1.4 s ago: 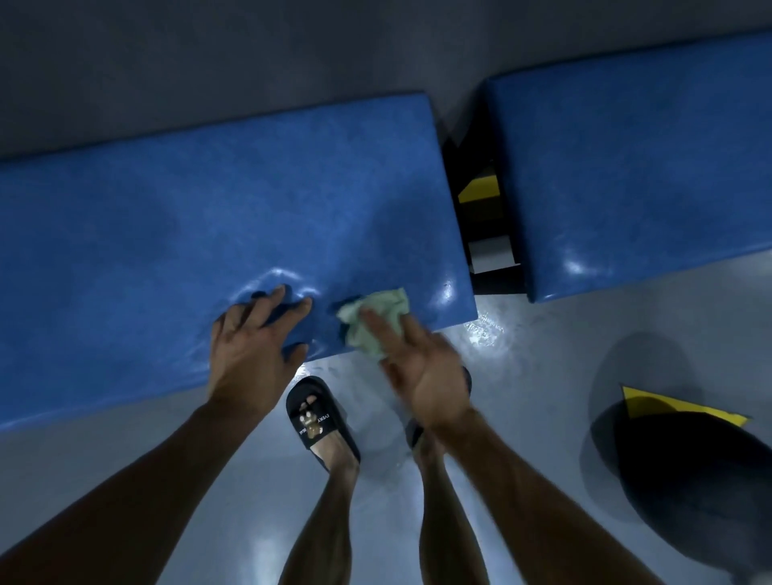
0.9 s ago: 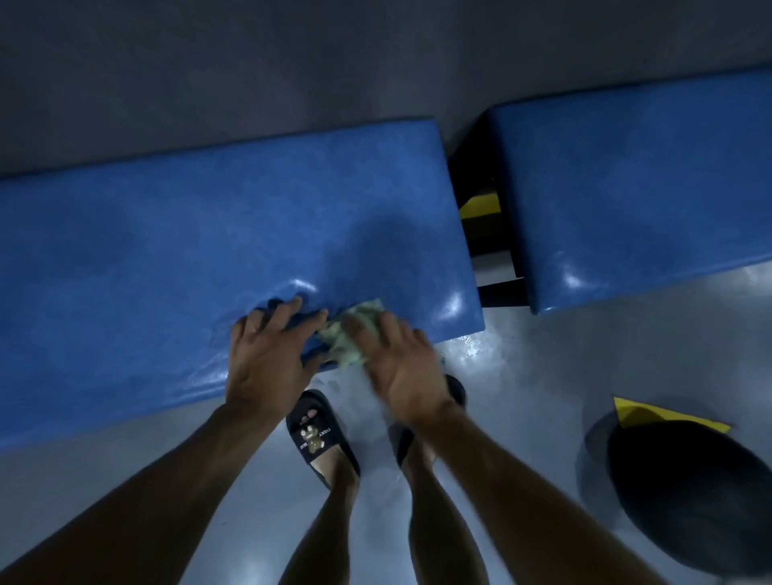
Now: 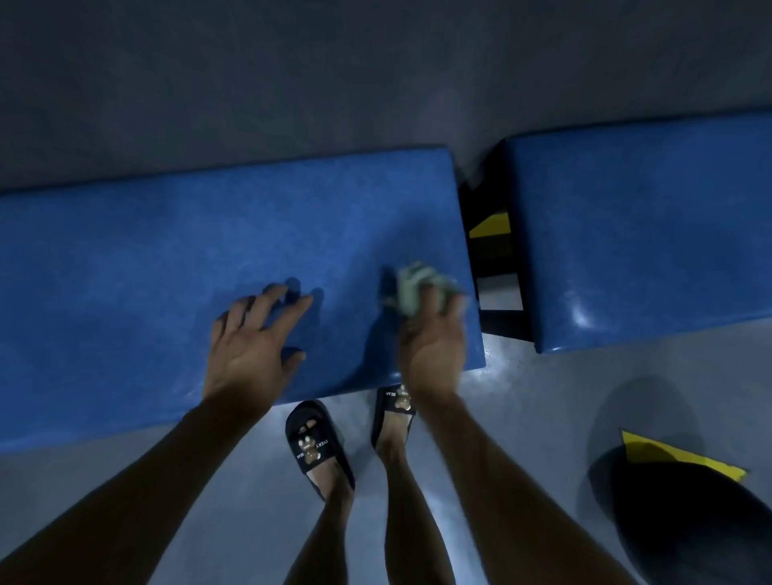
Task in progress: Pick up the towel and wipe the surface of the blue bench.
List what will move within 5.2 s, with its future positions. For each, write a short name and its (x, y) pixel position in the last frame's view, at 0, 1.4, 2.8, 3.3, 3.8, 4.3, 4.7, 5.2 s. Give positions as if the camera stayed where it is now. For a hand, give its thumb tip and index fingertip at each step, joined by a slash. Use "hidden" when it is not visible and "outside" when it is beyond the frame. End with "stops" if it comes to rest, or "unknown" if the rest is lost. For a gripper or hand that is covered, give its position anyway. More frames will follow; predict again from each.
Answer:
light green towel: (423, 288) (443, 199) (446, 159) (430, 147) (403, 156) (318, 165) (401, 149) (266, 172)
left hand: (297, 356)/(301, 297) (301, 359)/(299, 292) (305, 360)/(302, 295) (305, 358)/(302, 294) (306, 354)/(304, 292) (303, 355)/(303, 292) (194, 355)/(201, 269) (190, 350)/(197, 274)
right hand: (410, 313)/(419, 286) (453, 223)/(464, 192) (446, 175)/(460, 161) (442, 153)/(450, 132) (417, 169)/(417, 145) (311, 198)/(312, 166) (408, 172)/(422, 151) (273, 195)/(282, 166)

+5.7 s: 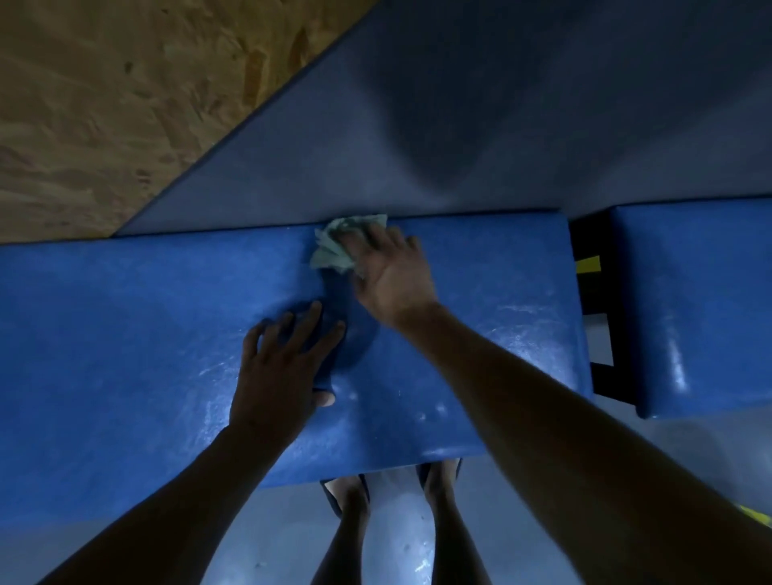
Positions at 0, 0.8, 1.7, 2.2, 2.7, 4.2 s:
light green towel: (345, 241) (502, 254) (361, 328) (430, 336) (529, 322) (374, 436)
left hand: (323, 412)/(332, 331) (329, 401)/(334, 329) (321, 412)/(322, 340) (328, 409)/(334, 328) (330, 410)/(336, 328) (332, 397)/(336, 324)
right hand: (356, 273)/(347, 239) (500, 291)/(516, 260) (356, 370)/(353, 332) (422, 373)/(425, 337) (503, 351)/(516, 328) (401, 473)/(375, 435)

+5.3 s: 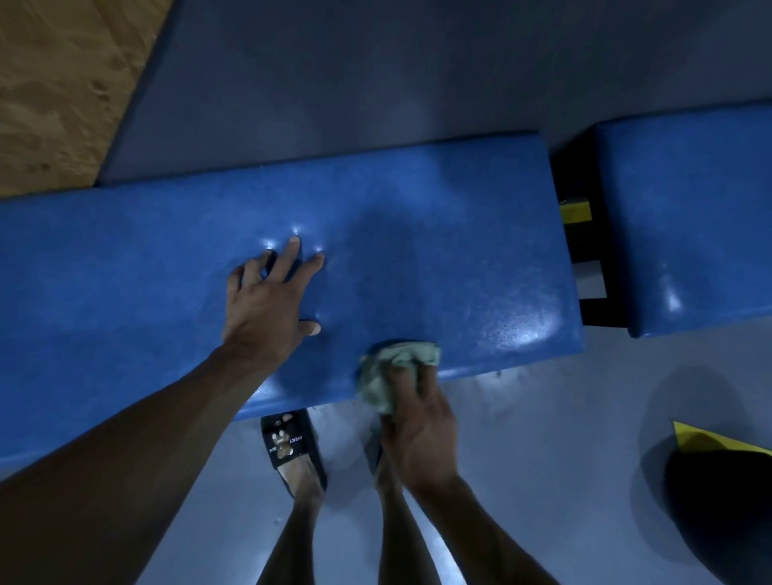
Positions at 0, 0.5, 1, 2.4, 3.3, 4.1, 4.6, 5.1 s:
light green towel: (396, 370) (530, 273) (549, 262) (295, 393) (419, 321) (349, 311) (410, 287) (321, 273)
left hand: (319, 323)/(317, 251) (320, 324)/(319, 252) (317, 330)/(316, 256) (196, 396)/(195, 335) (201, 396)/(193, 339) (199, 397)/(192, 338) (198, 397)/(191, 338) (193, 391)/(185, 339)
right hand: (389, 406)/(390, 369) (507, 300)/(525, 269) (546, 290)/(563, 261) (303, 422)/(291, 395) (418, 344)/(424, 314) (330, 357)/(334, 312) (406, 328)/(404, 283) (345, 300)/(321, 268)

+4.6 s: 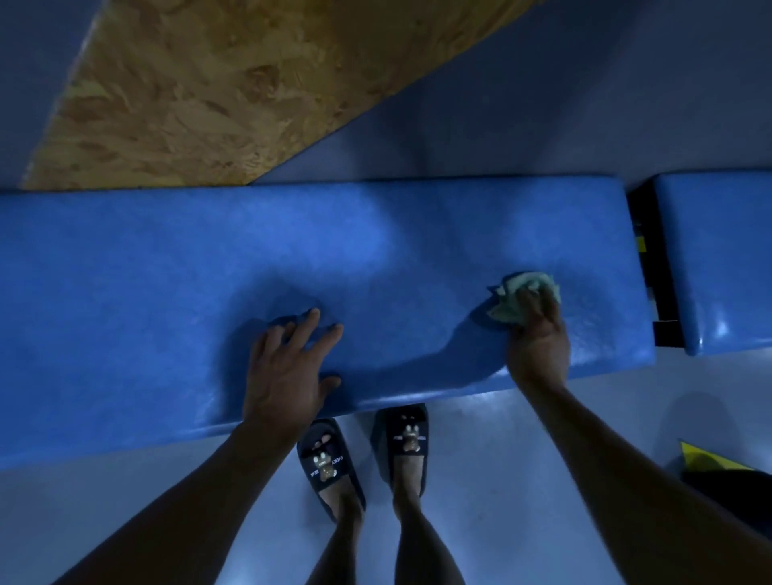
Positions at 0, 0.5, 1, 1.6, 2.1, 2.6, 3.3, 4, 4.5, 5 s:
light green towel: (523, 296) (448, 278) (403, 287) (393, 254) (367, 187) (480, 186) (475, 184) (358, 184) (396, 189) (259, 248)
left hand: (334, 385)/(332, 329) (335, 377)/(329, 329) (319, 344)/(313, 273) (320, 350)/(314, 280) (318, 352)/(313, 281) (321, 348)/(314, 280) (323, 347)/(317, 278) (187, 358)/(191, 276) (190, 352)/(191, 274) (187, 348)/(184, 270)
right hand: (519, 332)/(516, 292) (470, 303)/(448, 274) (432, 306)/(404, 285) (419, 272)/(394, 252) (363, 212)/(355, 199) (453, 222)/(466, 195) (451, 213)/(465, 188) (328, 210)/(343, 198) (394, 214)/(395, 190) (291, 278)/(259, 252)

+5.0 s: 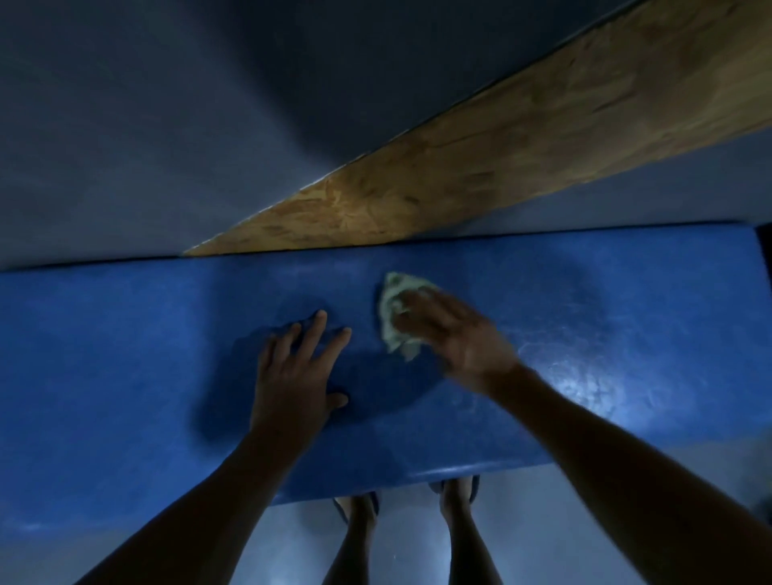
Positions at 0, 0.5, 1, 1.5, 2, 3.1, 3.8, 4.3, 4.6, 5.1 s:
light green towel: (404, 311) (375, 325) (420, 318) (508, 336) (534, 349) (490, 450) (560, 417) (407, 465) (530, 433) (458, 446)
left hand: (342, 411)/(338, 335) (346, 403)/(341, 332) (344, 406)/(340, 333) (346, 400)/(344, 330) (352, 393)/(349, 326) (338, 443)/(345, 401) (341, 443)/(349, 400) (295, 451)/(316, 407) (236, 475)/(227, 421) (233, 480)/(225, 424)
right hand: (435, 341)/(405, 316) (389, 379)/(365, 346) (409, 375)/(403, 335) (478, 379)/(483, 338) (540, 390)/(528, 353) (513, 494)/(487, 464) (571, 451)/(556, 414) (431, 508)/(402, 481) (506, 469)/(511, 427) (474, 489)/(456, 451)

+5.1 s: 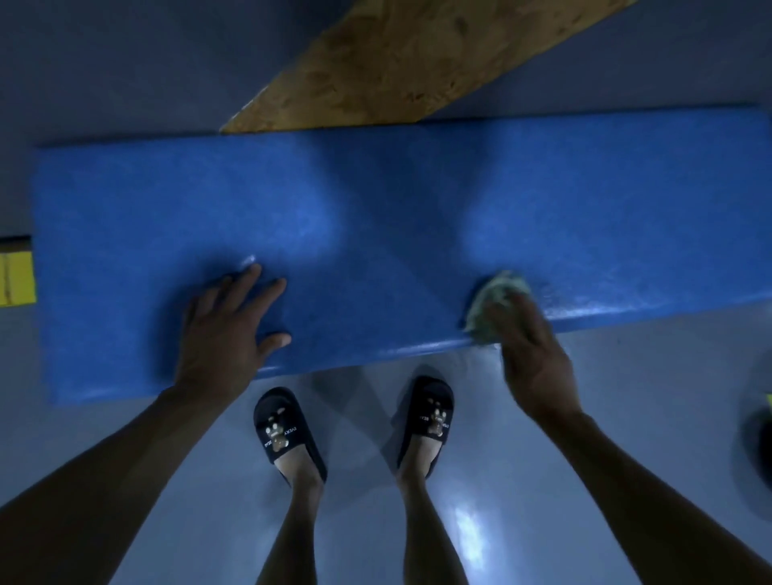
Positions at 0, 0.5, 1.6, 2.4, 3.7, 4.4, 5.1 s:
light green towel: (496, 304) (377, 361) (371, 301) (395, 269) (477, 155) (446, 125) (394, 127)
left hand: (285, 340)/(275, 283) (282, 338)/(272, 284) (280, 340)/(274, 281) (259, 342)/(271, 282) (231, 317)/(248, 249) (229, 323)/(245, 253) (232, 329)/(251, 258)
right hand: (513, 342)/(494, 307) (380, 392)/(379, 349) (355, 334)/(354, 298) (414, 291)/(390, 266) (471, 190)/(469, 157) (432, 147)/(440, 131) (374, 163)/(384, 142)

